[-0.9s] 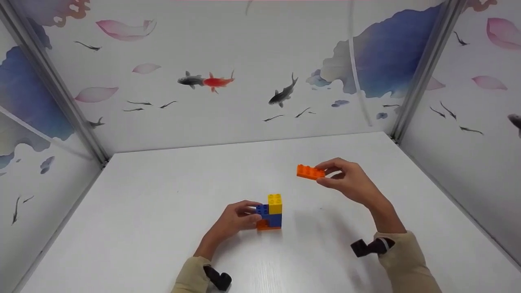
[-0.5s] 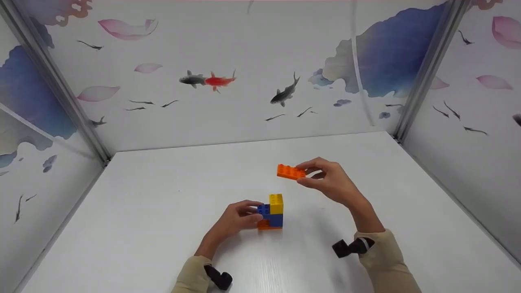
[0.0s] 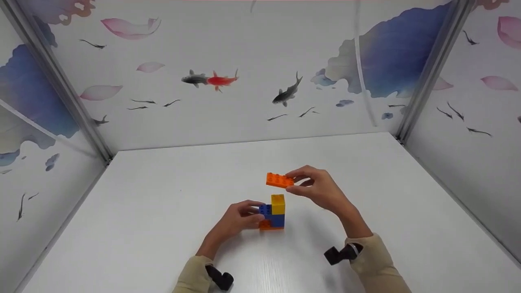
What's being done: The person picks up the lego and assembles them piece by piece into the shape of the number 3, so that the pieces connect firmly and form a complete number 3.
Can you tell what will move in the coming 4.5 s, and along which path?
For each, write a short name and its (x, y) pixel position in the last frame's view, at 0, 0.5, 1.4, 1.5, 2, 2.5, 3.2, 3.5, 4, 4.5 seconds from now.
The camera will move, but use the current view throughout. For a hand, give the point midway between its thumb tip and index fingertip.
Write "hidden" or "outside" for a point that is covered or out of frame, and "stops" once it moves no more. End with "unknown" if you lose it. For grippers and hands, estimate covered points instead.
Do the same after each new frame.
flat orange lego brick: (279, 180) (273, 192) (271, 198) (271, 198) (271, 199) (271, 198) (269, 190) (267, 182) stops
blue, yellow and orange lego stack: (274, 214) (275, 214) (274, 216) (274, 216) (274, 217) (274, 216) (273, 212) (273, 207) (274, 200) (274, 202)
left hand: (268, 211) (268, 211) (268, 211) (268, 211) (269, 211) (269, 211) (267, 205) (266, 198) stops
right hand: (289, 184) (282, 193) (280, 199) (280, 199) (280, 200) (280, 200) (280, 196) (282, 195) (284, 188) (284, 192)

